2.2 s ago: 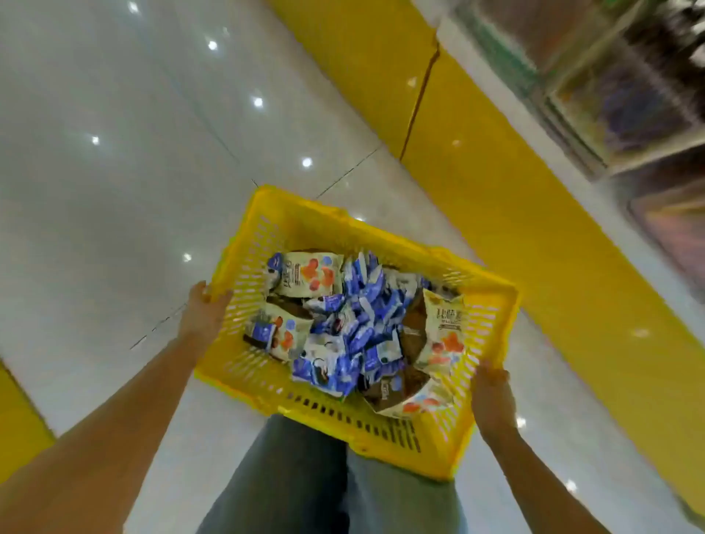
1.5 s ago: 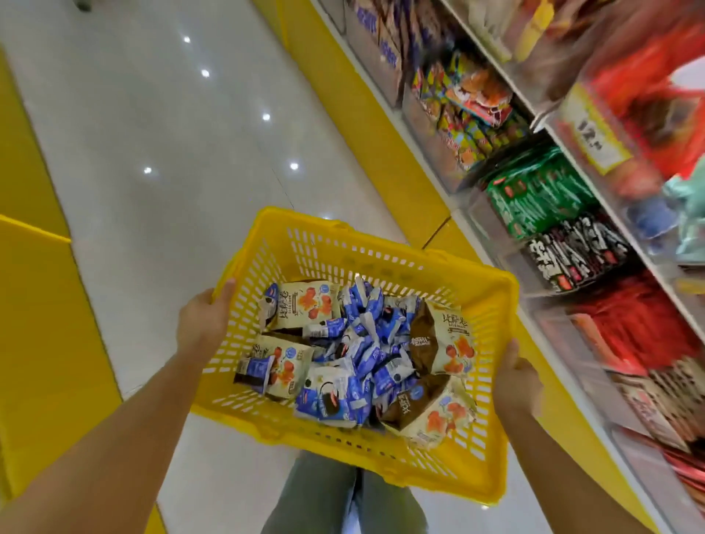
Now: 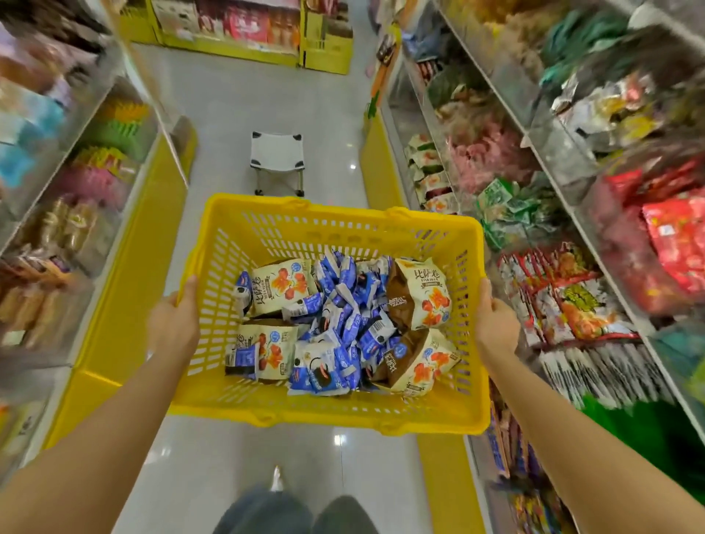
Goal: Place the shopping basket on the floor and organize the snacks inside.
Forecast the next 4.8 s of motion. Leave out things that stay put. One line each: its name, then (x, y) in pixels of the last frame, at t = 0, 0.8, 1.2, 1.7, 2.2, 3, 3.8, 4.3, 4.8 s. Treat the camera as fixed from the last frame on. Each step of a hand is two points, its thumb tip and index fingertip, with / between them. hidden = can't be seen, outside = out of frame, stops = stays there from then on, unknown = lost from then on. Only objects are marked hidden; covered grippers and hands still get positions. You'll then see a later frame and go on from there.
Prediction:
yellow shopping basket: (336, 316) (333, 133) (317, 93) (319, 57) (310, 43) (341, 62) (339, 100) (334, 137) (336, 149)
cream and brown pizza roll bag: (416, 362) (376, 122) (347, 79) (344, 43) (323, 30) (346, 59) (333, 98) (328, 139) (331, 153)
cream and brown pizza roll bag: (420, 294) (380, 107) (356, 75) (354, 43) (341, 38) (367, 71) (353, 110) (346, 148) (348, 161)
blue and white cookie packet: (242, 293) (264, 146) (263, 106) (274, 70) (280, 53) (331, 64) (340, 99) (335, 133) (337, 143)
blue and white cookie packet: (241, 358) (266, 176) (259, 125) (269, 82) (266, 55) (311, 58) (321, 92) (318, 129) (319, 140)
left hand: (188, 272)/(194, 312) (239, 100)/(238, 134) (246, 60)/(242, 79) (259, 25)/(258, 43) (268, 8)/(265, 27) (331, 29)/(321, 42) (341, 77)/(333, 86) (335, 114)/(329, 120) (337, 123)/(331, 129)
right hand: (487, 279)/(480, 317) (422, 110)/(417, 136) (394, 83)/(386, 103) (387, 54)/(381, 74) (372, 48)/(363, 65) (385, 84)/(375, 100) (362, 118)/(349, 124) (354, 157)/(343, 162) (355, 172)/(347, 178)

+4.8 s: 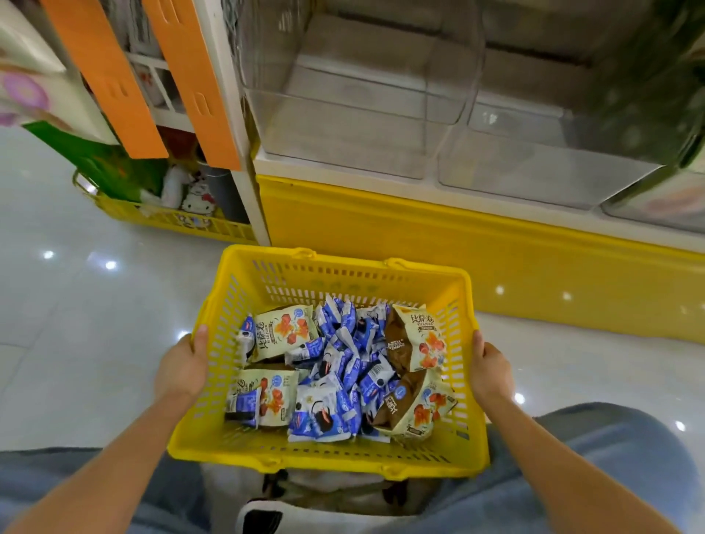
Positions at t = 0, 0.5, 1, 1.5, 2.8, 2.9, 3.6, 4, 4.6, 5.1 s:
cream and brown pizza roll bag: (414, 404) (412, 426) (413, 399) stops
blue and white cookie packet: (247, 337) (245, 342) (245, 338) (245, 338) (245, 338) (245, 338) (245, 338) (251, 333) (242, 362) (221, 358)
blue and white cookie packet: hidden hidden (327, 398) (277, 364) (325, 315) (345, 309) stops
blue and white cookie packet: hidden hidden hidden (339, 366) (376, 302) (381, 300) stops
left hand: (200, 325)/(201, 348) (205, 344)/(196, 326) (329, 403)/(330, 373) (289, 368)/(279, 365) (327, 310)/(315, 307) (344, 304)/(332, 302) (194, 334)/(209, 337) (200, 333)/(210, 339) (257, 360)/(259, 342) (226, 347)/(228, 338)
right hand: (478, 332)/(470, 359) (438, 360)/(454, 332) (356, 398)/(352, 378) (330, 372)/(342, 357) (374, 290)/(387, 290) (388, 288)/(397, 291) (249, 350)/(257, 334) (243, 338)/(253, 332) (242, 351)/(246, 359) (301, 359)/(306, 332)

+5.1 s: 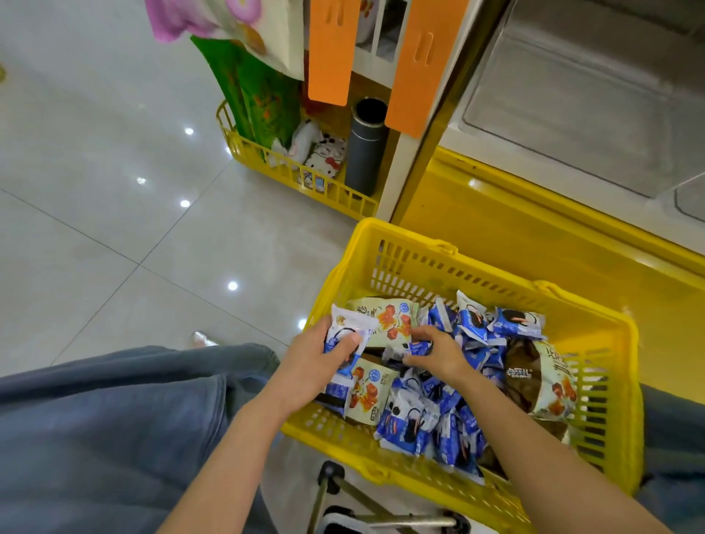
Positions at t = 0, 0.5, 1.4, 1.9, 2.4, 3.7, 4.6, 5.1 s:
cream and brown pizza roll bag: (542, 454) (542, 454) (542, 454) (542, 454) (542, 454) (407, 324) (385, 307) (385, 307)
cream and brown pizza roll bag: (541, 379) (541, 379) (541, 379) (541, 379) (541, 379) (541, 379) (533, 372) (512, 392)
blue and white cookie packet: (348, 339) (346, 343) (301, 331) (451, 340) (518, 323) hidden hidden hidden
blue and white cookie packet: (336, 394) (336, 394) (333, 402) (520, 342) (584, 344) hidden hidden hidden
blue and white cookie packet: (416, 348) (386, 325) (294, 311) (448, 318) (516, 313) (505, 325) stops
left hand: (358, 329)/(358, 319) (363, 322)/(363, 319) (314, 303)/(311, 289) (469, 318)/(447, 309) (534, 337)/(522, 314) (321, 309)/(307, 287) (322, 309)/(319, 318) (463, 396)/(458, 374)
right hand: (402, 360)/(409, 331) (400, 317)/(391, 319) (336, 392)/(342, 379) (525, 337)/(524, 336) (575, 361)/(590, 347) (411, 319)/(429, 321) (523, 379)/(559, 380) (514, 401)/(545, 382)

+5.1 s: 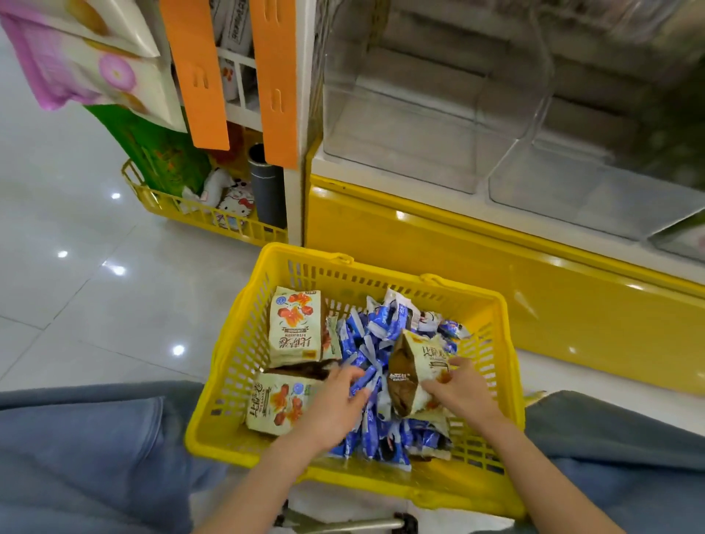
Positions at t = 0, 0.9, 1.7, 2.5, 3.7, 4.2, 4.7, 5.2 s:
cream and brown pizza roll bag: (418, 374) (293, 375) (268, 392) stops
blue and white cookie packet: hidden hidden (331, 424) (344, 426) (369, 365) (429, 335) (426, 343) (426, 343)
blue and white cookie packet: hidden hidden (379, 395) (448, 363) (432, 365) (457, 337) (453, 349) (453, 349)
left hand: (369, 384)/(366, 367) (226, 330)/(220, 316) (250, 336)/(253, 319) (344, 436)/(345, 414) (373, 368)/(371, 349) (431, 319)/(429, 302) (224, 336)/(230, 331) (225, 337)/(230, 334)
right hand: (420, 382)/(447, 361) (299, 369)/(314, 361) (383, 382)/(384, 359) (443, 356)/(460, 363) (433, 363)/(441, 339) (462, 338)/(472, 316) (334, 425)/(329, 387) (329, 417)/(332, 405)

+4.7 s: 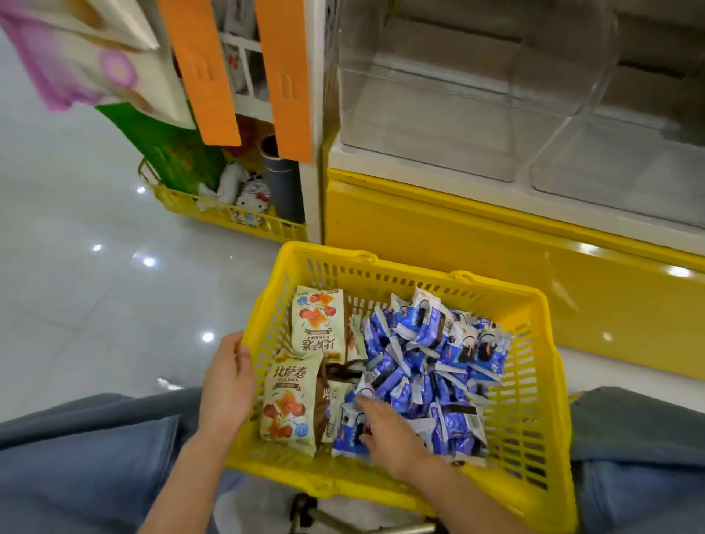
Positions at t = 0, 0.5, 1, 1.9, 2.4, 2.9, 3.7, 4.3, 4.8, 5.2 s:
blue and white cookie packet: (355, 429) (355, 423) (345, 398) (314, 370) (323, 375) (305, 366) (307, 369) (364, 337) (453, 318) hidden
blue and white cookie packet: hidden hidden (360, 431) (343, 413) (325, 362) (306, 355) (308, 359) (365, 327) (456, 314) (449, 320)
blue and white cookie packet: hidden hidden hidden hidden hidden hidden (361, 428) (413, 372) (501, 323) (496, 325)
left hand: (245, 343)/(251, 337) (246, 344)/(251, 340) (348, 373)/(356, 376) (314, 359)/(321, 351) (338, 363)/(327, 345) (319, 352)/(306, 338) (321, 353)/(307, 342) (376, 323)/(351, 308) (459, 305)/(445, 284) (423, 444)/(424, 411)
right hand: (360, 430)/(353, 390) (355, 422)/(358, 408) (340, 382)/(345, 374) (353, 397)/(352, 398) (348, 334)/(338, 337) (362, 417)/(350, 368) (353, 423)/(348, 412) (428, 348)/(426, 347) (515, 317)/(518, 302) (450, 422)/(443, 395)

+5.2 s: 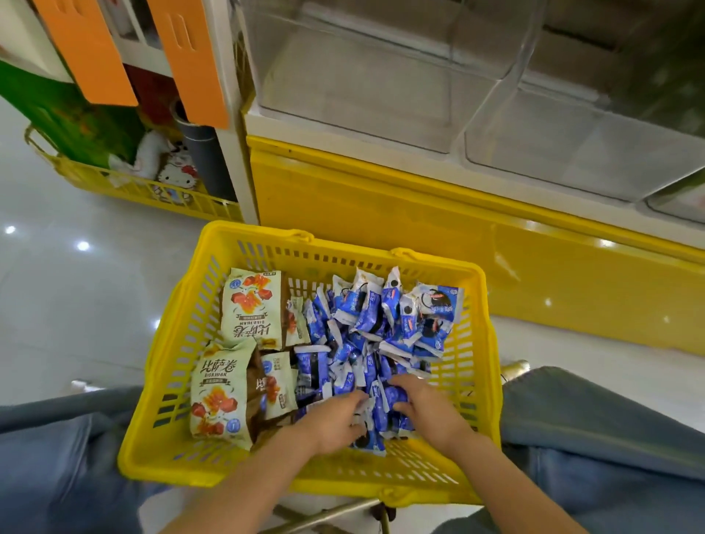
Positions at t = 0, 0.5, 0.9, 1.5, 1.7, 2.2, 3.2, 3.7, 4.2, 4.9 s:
blue and white cookie packet: (367, 427) (342, 408) (308, 406) (314, 419) (305, 411) (294, 401) (400, 276) (393, 284) stops
blue and white cookie packet: (394, 399) (395, 390) (346, 389) (322, 387) (308, 383) (291, 375) (410, 267) (417, 287) stops
blue and white cookie packet: hidden hidden hidden (372, 418) (372, 418) (360, 428) (446, 290) (445, 309) stops
blue and white cookie packet: hidden hidden hidden hidden hidden hidden hidden (311, 419) (298, 418) (282, 416)
left hand: (366, 425)/(369, 391) (349, 412)/(343, 400) (318, 388)/(312, 386) (331, 393)/(328, 378) (318, 387)/(311, 373) (302, 378)/(292, 364) (408, 272)/(386, 257) (228, 298)/(236, 289) (168, 333)/(176, 337) (311, 412)/(304, 408)
right hand: (393, 402)/(388, 375) (381, 402)/(400, 384) (352, 375)/(357, 381) (340, 356)/(332, 370) (378, 388)/(380, 374) (358, 434)/(365, 406) (448, 293)/(466, 274) (352, 337)/(349, 329) (310, 403)/(318, 416) (298, 388)/(299, 395)

